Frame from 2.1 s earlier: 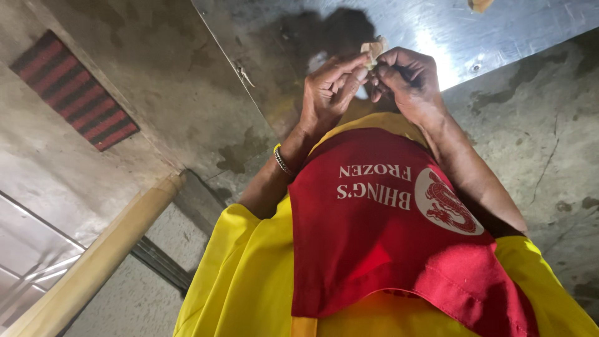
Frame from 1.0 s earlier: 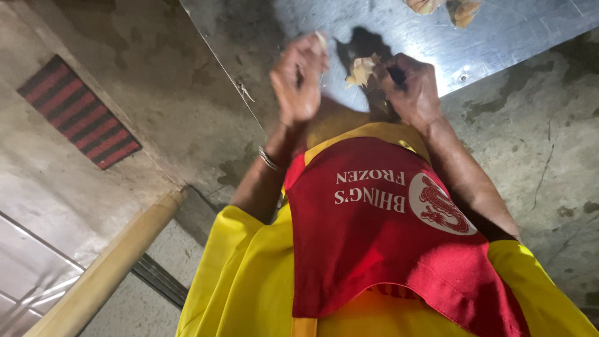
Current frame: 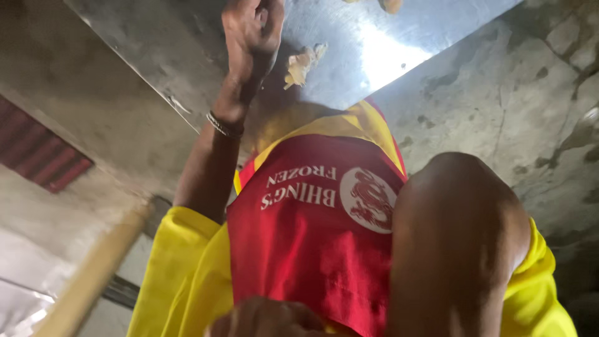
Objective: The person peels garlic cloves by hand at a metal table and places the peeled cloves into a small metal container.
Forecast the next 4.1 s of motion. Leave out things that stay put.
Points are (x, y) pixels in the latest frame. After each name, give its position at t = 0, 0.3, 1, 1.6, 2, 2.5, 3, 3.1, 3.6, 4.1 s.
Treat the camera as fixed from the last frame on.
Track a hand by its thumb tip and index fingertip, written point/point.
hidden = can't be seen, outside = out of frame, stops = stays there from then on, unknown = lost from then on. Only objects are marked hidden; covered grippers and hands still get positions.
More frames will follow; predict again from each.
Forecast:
papery garlic skin: (299, 67) (299, 67) outside hidden hidden hidden hidden hidden hidden hidden
garlic clove with pale skin: hidden hidden hidden hidden hidden hidden (317, 26) (315, 29) (310, 38) (302, 41)
left hand: (275, 5)/(271, 10) (284, 18)/(290, 10) (320, 32)/outside (312, 69)/(314, 46) (295, 51)/(285, 36) (295, 53)/(295, 11) (313, 39)/(308, 20) (310, 42)/(305, 26) (308, 55)/(303, 37) (301, 54)/(297, 40)
right hand: (335, 208)/(333, 191) (356, 117)/(360, 95) outside outside (331, 48)/(325, 36) outside (332, 30)/(329, 22) (328, 34)/(324, 27) (322, 39)/(316, 37) (313, 42)/(309, 41)

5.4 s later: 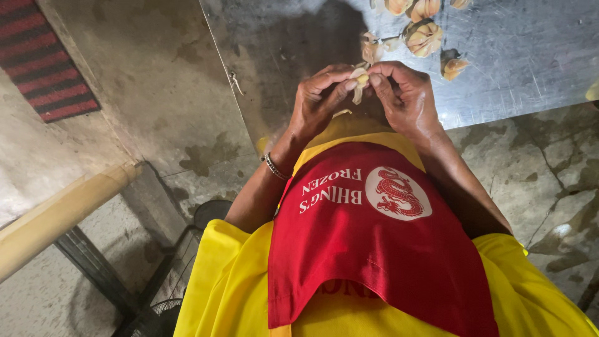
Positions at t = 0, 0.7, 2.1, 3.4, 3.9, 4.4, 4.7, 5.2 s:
left hand: (353, 85)/(358, 75) (362, 87)/(364, 70) (354, 73)/(360, 48) (359, 89)/(363, 74) (357, 88)/(361, 74) (353, 82)/(354, 68) (357, 88)/(357, 75) (359, 86)/(363, 71)
right hand: (371, 78)/(366, 74) (372, 75)/(369, 72) (392, 66)/(390, 55) (376, 78)/(371, 78) (377, 77)/(372, 77) (376, 83)/(370, 75) (373, 85)/(370, 80) (375, 86)/(372, 82)

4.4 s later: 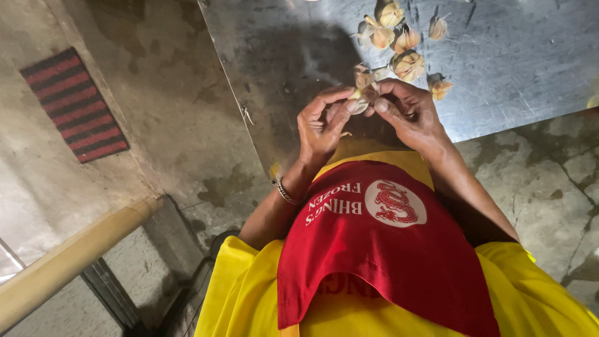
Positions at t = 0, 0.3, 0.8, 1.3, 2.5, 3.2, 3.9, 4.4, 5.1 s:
garlic clove with pale skin: (358, 99) (365, 101) (368, 102) hidden (355, 97) (352, 94) (349, 96) (317, 21) hidden
left hand: (353, 105)/(353, 93) (356, 110)/(355, 99) (358, 108)/(361, 95) (360, 105)/(363, 101) (348, 99)/(354, 87) (345, 99)/(353, 84) (342, 99)/(355, 88) (312, 36)/(321, 22) (357, 97)/(362, 97)
right hand: (373, 105)/(368, 98) (371, 106)/(368, 103) (373, 108)/(370, 104) (373, 113)/(372, 110) (376, 97)/(378, 93) (359, 103)/(361, 96) (390, 84)/(389, 75) (452, 99)/(464, 79) (369, 108)/(367, 97)

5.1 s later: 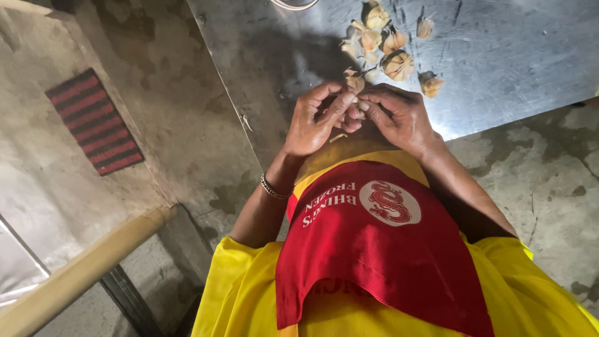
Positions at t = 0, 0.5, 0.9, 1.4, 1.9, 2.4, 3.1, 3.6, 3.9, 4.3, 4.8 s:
left hand: (348, 97)/(354, 97) (352, 94)/(353, 104) (349, 94)/(352, 103) (349, 96)/(353, 100) (355, 97)/(358, 101) (360, 109)/(353, 88) (345, 100)/(350, 88) (344, 100)/(351, 91) (345, 102)/(353, 93) stops
right hand: (362, 107)/(360, 97) (368, 107)/(363, 98) (365, 104)/(362, 100) (360, 110)/(357, 104) (368, 107)/(364, 106) (367, 104)/(363, 102) (375, 103)/(373, 104) (365, 105)/(365, 98) (362, 109)/(361, 103) stops

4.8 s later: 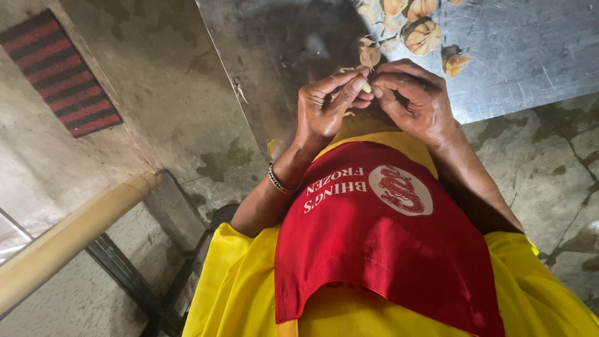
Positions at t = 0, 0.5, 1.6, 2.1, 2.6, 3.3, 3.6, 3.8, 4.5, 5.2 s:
small yellowish garlic clove: (366, 87) (366, 84) (352, 80) hidden hidden hidden hidden hidden hidden hidden
large orange-tinged garlic clove: (456, 63) (456, 63) hidden (453, 71) (410, 86) (396, 94) (394, 94) (392, 93) (386, 86) (378, 85)
left hand: (359, 82)/(365, 71) (366, 92)/(367, 75) (349, 78)/(352, 50) outside (396, 97)/(406, 67) (380, 102)/(386, 91) (379, 103)/(385, 94) (379, 102)/(382, 93) (374, 101)/(370, 89) (358, 90)/(353, 77)
right hand: (375, 90)/(375, 82) (377, 87)/(381, 81) (414, 70)/(413, 65) (441, 78)/(458, 61) (412, 90)/(416, 75) (401, 96)/(400, 82) (398, 95)/(396, 83) (393, 93)/(391, 83) (384, 95)/(385, 76) (378, 94)/(377, 74)

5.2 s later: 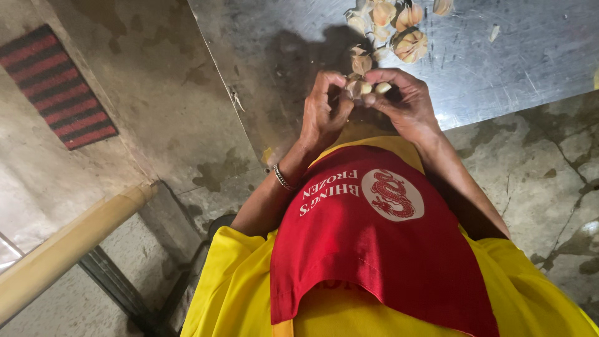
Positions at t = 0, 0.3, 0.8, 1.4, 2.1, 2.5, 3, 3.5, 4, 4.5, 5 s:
large orange-tinged garlic clove: (365, 88) (361, 91) (361, 96) (362, 96) (379, 50) hidden hidden hidden hidden hidden hidden
orange-brown garlic husk: hidden hidden hidden hidden hidden (307, 87) (289, 76) (285, 72) stops
tiny garlic clove: hidden hidden hidden hidden hidden (336, 83) (324, 72) (333, 88) (336, 89) (334, 89) (334, 82)
left hand: (347, 93)/(342, 82) (355, 97)/(355, 83) (354, 99)/(354, 92) (350, 101)/(351, 92) (325, 92)/(320, 82) (317, 98)/(305, 76) (310, 87)/(296, 64) (330, 94)/(328, 83) (330, 96)/(331, 85) (331, 95)/(331, 83) (330, 90)/(333, 75)
right hand: (366, 98)/(365, 78) (362, 103)/(361, 89) (364, 104)/(361, 88) (371, 93)/(363, 86) (387, 31)/(372, 34) unknown

